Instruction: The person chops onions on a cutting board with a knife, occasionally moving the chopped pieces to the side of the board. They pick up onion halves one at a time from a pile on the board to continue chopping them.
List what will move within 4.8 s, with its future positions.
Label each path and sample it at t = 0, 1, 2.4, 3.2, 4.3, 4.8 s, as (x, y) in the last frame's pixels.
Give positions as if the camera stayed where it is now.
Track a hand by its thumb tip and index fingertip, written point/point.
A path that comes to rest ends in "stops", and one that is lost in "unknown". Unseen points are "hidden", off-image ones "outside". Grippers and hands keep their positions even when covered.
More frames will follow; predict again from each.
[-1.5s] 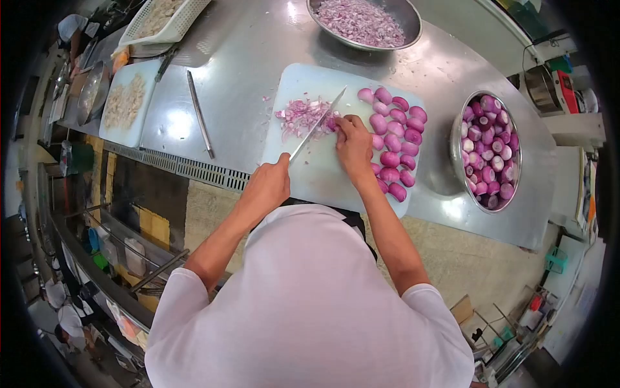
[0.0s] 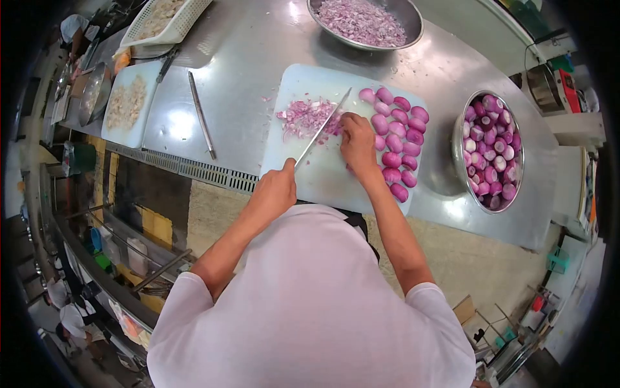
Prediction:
kitchen knife: (321, 130) (322, 144) (311, 135) (316, 143) (321, 145) (315, 138)
left hand: (290, 178)/(288, 168) (288, 185)/(289, 172) (277, 182)/(278, 172) (280, 193)/(283, 178) (280, 191)/(282, 181) (278, 182)/(280, 171)
right hand: (346, 126)/(343, 120) (342, 134)/(340, 131) (329, 134)/(325, 128) (332, 136)/(329, 130) (335, 142)/(335, 137) (335, 138)/(334, 135)

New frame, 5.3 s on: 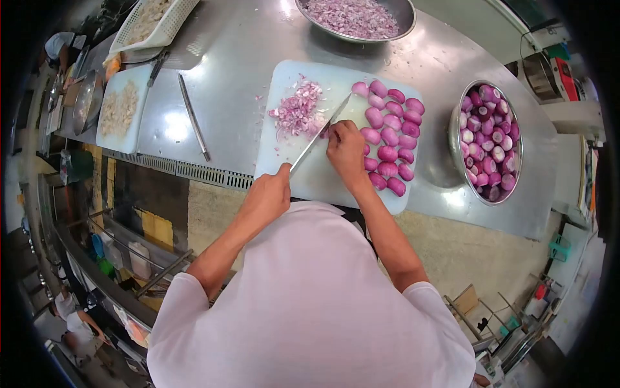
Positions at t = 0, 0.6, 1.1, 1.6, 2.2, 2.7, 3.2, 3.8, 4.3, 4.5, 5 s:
kitchen knife: (320, 134) (309, 132) (317, 139) (323, 142) (302, 123) (316, 136) (316, 141) (319, 146) (322, 144) (314, 135) (318, 145)
red onion half: (366, 149) (366, 149) (366, 149) (351, 143) (332, 136) (327, 132) (328, 135) stops
left hand: (285, 183)/(285, 174) (277, 179)/(276, 169) (284, 185)/(286, 175) (287, 184)/(286, 175) (272, 173)/(269, 164) (278, 184)/(278, 177) (279, 188)/(279, 180) (280, 186)/(281, 177) (281, 188)/(282, 181) (278, 184)/(278, 176) (280, 188)/(280, 182)

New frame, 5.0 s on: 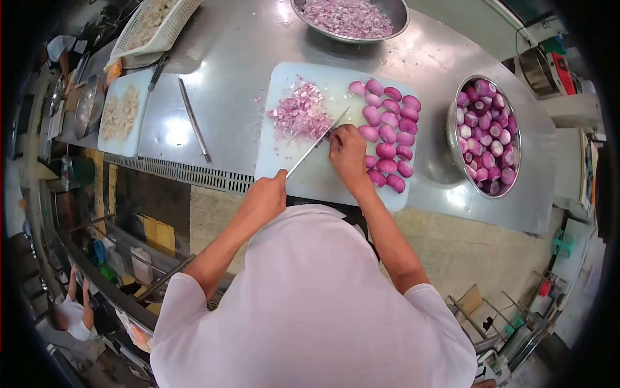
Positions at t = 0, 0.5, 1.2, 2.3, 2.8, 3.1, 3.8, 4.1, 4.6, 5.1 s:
kitchen knife: (317, 144) (314, 138) (320, 147) (315, 131) (318, 134) (320, 135) (322, 136) (324, 137) (319, 140) (320, 142)
red onion half: (369, 133) (369, 133) (369, 133) (328, 125) (331, 126) (332, 127) (334, 129) (335, 131) (339, 131) (341, 132)
left hand: (280, 187)/(280, 181) (279, 186)/(278, 178) (283, 187)/(282, 181) (282, 179)/(283, 168) (282, 183)/(283, 170) (281, 181)/(282, 171) (286, 184)/(288, 173) (285, 177)/(287, 165) (284, 180)/(285, 167) (282, 184)/(286, 172)

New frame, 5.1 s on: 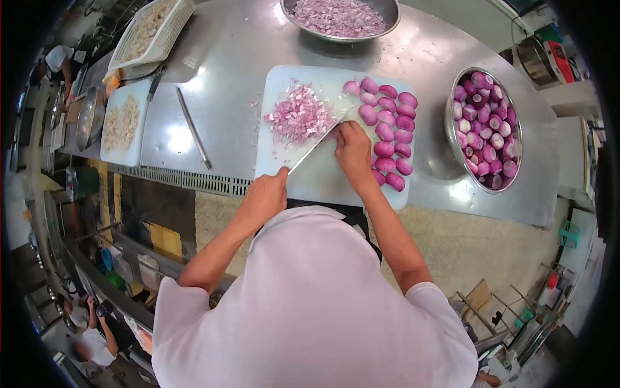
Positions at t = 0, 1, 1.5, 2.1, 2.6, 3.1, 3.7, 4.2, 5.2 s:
kitchen knife: (317, 144) (316, 137) (312, 137) (314, 144) (321, 146) (326, 147) (322, 151) (294, 132) (320, 135)
pile of chopped onion: (299, 114) (299, 114) (299, 114) (299, 114) (299, 114) (299, 114) (299, 114) (286, 111) (295, 112)
red onion half: (367, 114) (367, 114) (367, 114) (367, 114) (367, 114) (367, 114) (367, 114) (351, 120) (335, 129)
left hand: (280, 188)/(284, 175) (284, 185)/(285, 174) (282, 186)/(281, 175) (281, 187)/(283, 173) (287, 194)/(289, 182) (290, 190)/(291, 181) (287, 184)/(288, 179) (271, 178)/(271, 175) (285, 182)/(286, 167)
right hand: (340, 134)/(338, 129) (337, 130)/(335, 126) (339, 130)/(337, 125) (337, 133)/(336, 129) (343, 137)/(341, 132) (345, 136)/(345, 133) (381, 113)/(380, 108) (356, 120)/(355, 114) (341, 125)/(340, 119)

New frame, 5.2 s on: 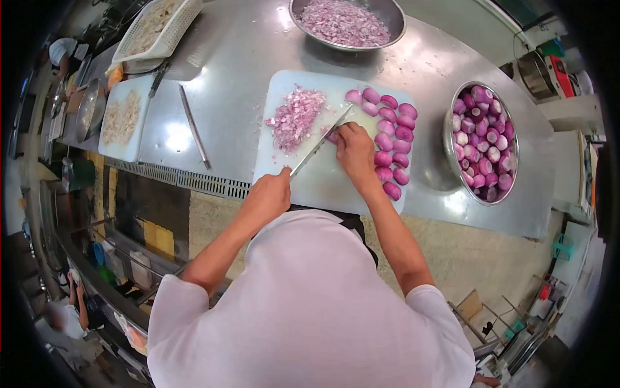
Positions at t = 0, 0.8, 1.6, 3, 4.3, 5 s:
right hand: (342, 133)/(341, 127) (345, 139)/(344, 132) (344, 143)/(345, 139) (346, 137)/(344, 132) (347, 142)/(346, 138) (360, 167)/(361, 159)

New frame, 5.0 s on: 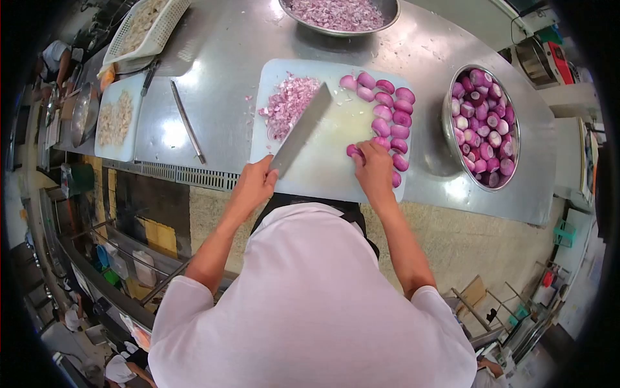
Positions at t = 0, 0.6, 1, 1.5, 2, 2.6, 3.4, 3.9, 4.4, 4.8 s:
kitchen knife: (303, 128) (313, 132) (315, 135) (321, 136) (322, 139) (318, 136) (313, 136) (307, 125) (322, 124) (328, 126)
red onion half: (354, 150) (324, 128) (327, 129) (330, 130) (331, 131) (332, 131) (324, 134) (321, 130) (322, 133) hidden
left hand: (277, 172)/(276, 165) (279, 178)/(279, 167) (277, 180)/(278, 171) (285, 181)/(285, 169) (284, 182)/(285, 174) (284, 179)/(283, 168) (283, 178)/(282, 167) (276, 170)/(275, 157) (288, 168)/(288, 159) (296, 165)/(295, 154)
right hand: (357, 154)/(358, 146) (333, 129)/(331, 125) (335, 130)/(334, 126) (337, 131)/(336, 128) (338, 132)/(338, 130) (339, 133)/(337, 129) (334, 138)/(331, 134) (329, 134)/(324, 131) (331, 134)/(329, 132) (360, 148)/(360, 144)

